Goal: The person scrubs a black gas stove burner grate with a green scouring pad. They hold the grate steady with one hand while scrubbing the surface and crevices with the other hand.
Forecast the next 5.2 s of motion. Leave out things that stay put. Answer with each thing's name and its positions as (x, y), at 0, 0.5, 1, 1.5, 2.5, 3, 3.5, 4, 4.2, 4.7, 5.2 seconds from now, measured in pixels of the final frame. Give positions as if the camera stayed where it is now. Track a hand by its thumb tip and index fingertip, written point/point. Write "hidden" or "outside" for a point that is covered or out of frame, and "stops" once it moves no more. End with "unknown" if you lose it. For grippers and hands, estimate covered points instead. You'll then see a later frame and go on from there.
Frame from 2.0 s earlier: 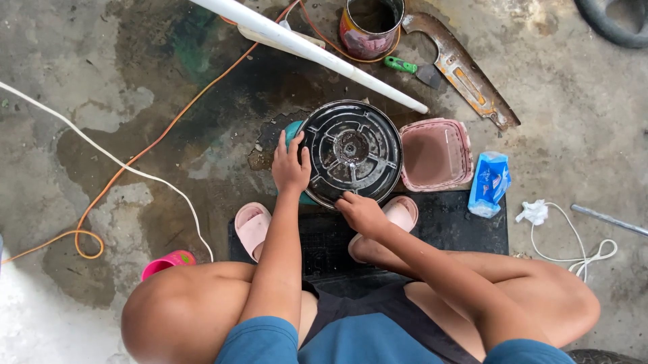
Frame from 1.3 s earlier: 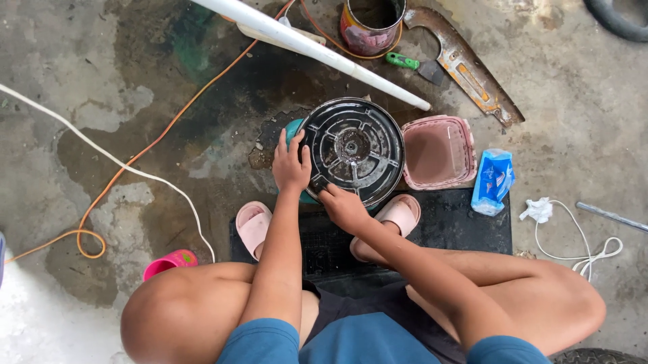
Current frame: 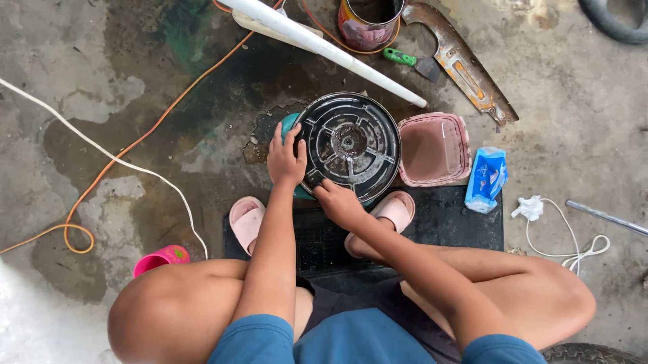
small dark scouring pad: (318, 183) (311, 177) (321, 185) (329, 187) (338, 193) (328, 189) (318, 179) (319, 179) (345, 192) (344, 193) (323, 184)
right hand: (318, 196)/(323, 198) (312, 188)/(315, 192) (321, 197)/(326, 198) (328, 199)/(334, 201) (338, 204)/(343, 205) (327, 200)/(333, 201) (319, 191)/(322, 195) (317, 189)/(318, 192) (345, 204)/(345, 204) (344, 203)/(344, 203) (324, 191)/(324, 193)

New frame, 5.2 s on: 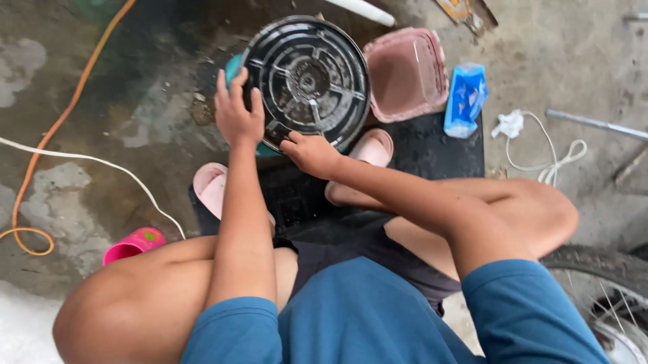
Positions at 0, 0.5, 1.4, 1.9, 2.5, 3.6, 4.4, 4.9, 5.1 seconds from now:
small dark scouring pad: (285, 138) (289, 143) (295, 143) (299, 143) (298, 142) (306, 144) (344, 29) (322, 71) (315, 84)
left hand: (256, 90)/(247, 70) (256, 91)/(245, 71) (479, 175)/(514, 132) (262, 77)/(239, 55) (251, 79)/(238, 58) (254, 84)/(238, 57) (250, 84)/(233, 60) (245, 84)/(227, 58) (241, 83)/(223, 58)
right hand: (286, 146)/(287, 148) (298, 153)/(295, 150) (309, 160)/(299, 159) (306, 154)/(302, 152) (306, 152)/(302, 149) (310, 154)/(310, 151) (350, 32)/(348, 27) unknown

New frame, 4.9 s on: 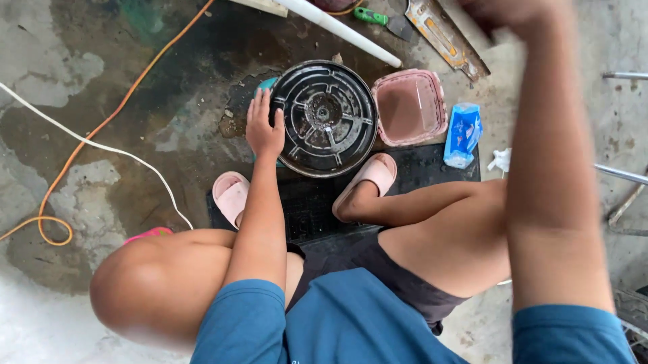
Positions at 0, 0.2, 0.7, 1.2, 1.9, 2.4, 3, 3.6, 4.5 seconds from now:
small dark scouring pad: (349, 104) (341, 115) (312, 163) (310, 163) (294, 152) (301, 157) (307, 160) (292, 155) (313, 159)
left hand: (279, 111)/(267, 89) (276, 110)/(265, 89) (277, 107)/(266, 86) (277, 108)/(266, 88) (279, 110)/(270, 90) (277, 109)/(270, 89) (278, 109)/(270, 88) (286, 106)/(270, 86) (301, 109)/(270, 85)

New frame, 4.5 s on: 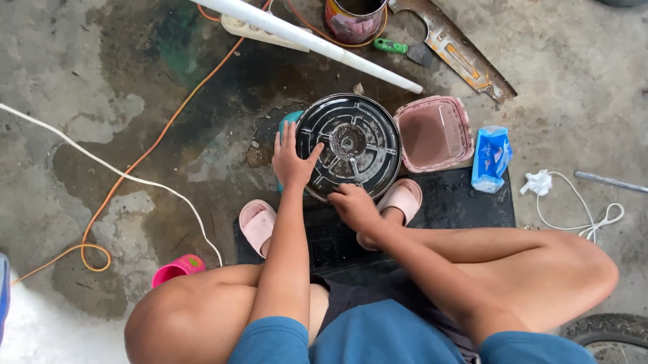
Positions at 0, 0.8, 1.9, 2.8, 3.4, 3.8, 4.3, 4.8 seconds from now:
small dark scouring pad: (333, 191) (352, 192) (333, 198) (342, 198) (328, 194) (346, 195) (341, 195) (334, 195)
right hand: (334, 201)/(335, 202) (347, 205)/(350, 207) (335, 207)/(335, 208) (343, 207)/(347, 207) (330, 205)/(335, 206) (345, 206)/(352, 206) (339, 205)/(346, 206) (333, 204)/(336, 205)

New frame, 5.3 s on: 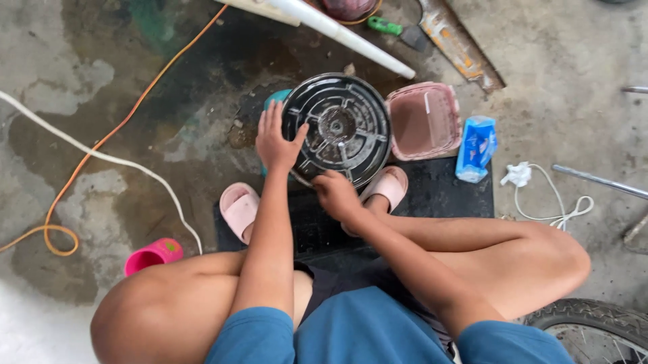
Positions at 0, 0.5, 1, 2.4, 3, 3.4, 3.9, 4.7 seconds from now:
small dark scouring pad: (317, 178) (306, 176) (301, 169) (311, 179) (310, 178) hidden hidden hidden
right hand: (317, 186)/(315, 186) (307, 183)/(305, 182) (302, 178)/(300, 177) (314, 186)/(309, 182) (312, 186)/(310, 185) (329, 193)/(325, 193) (331, 194)/(327, 193) (332, 191)/(332, 193)

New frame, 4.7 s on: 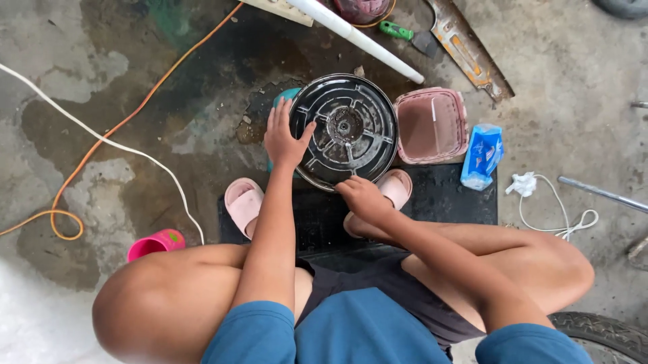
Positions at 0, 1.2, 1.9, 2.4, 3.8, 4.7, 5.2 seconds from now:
small dark scouring pad: hidden hidden hidden hidden hidden (384, 204) (345, 162)
right hand: (338, 189)/(339, 191) (338, 195)/(331, 188) (320, 191)/(314, 186) (317, 185)/(317, 185) (323, 189)/(319, 188) (374, 203)/(367, 197) (341, 167)/(339, 167)

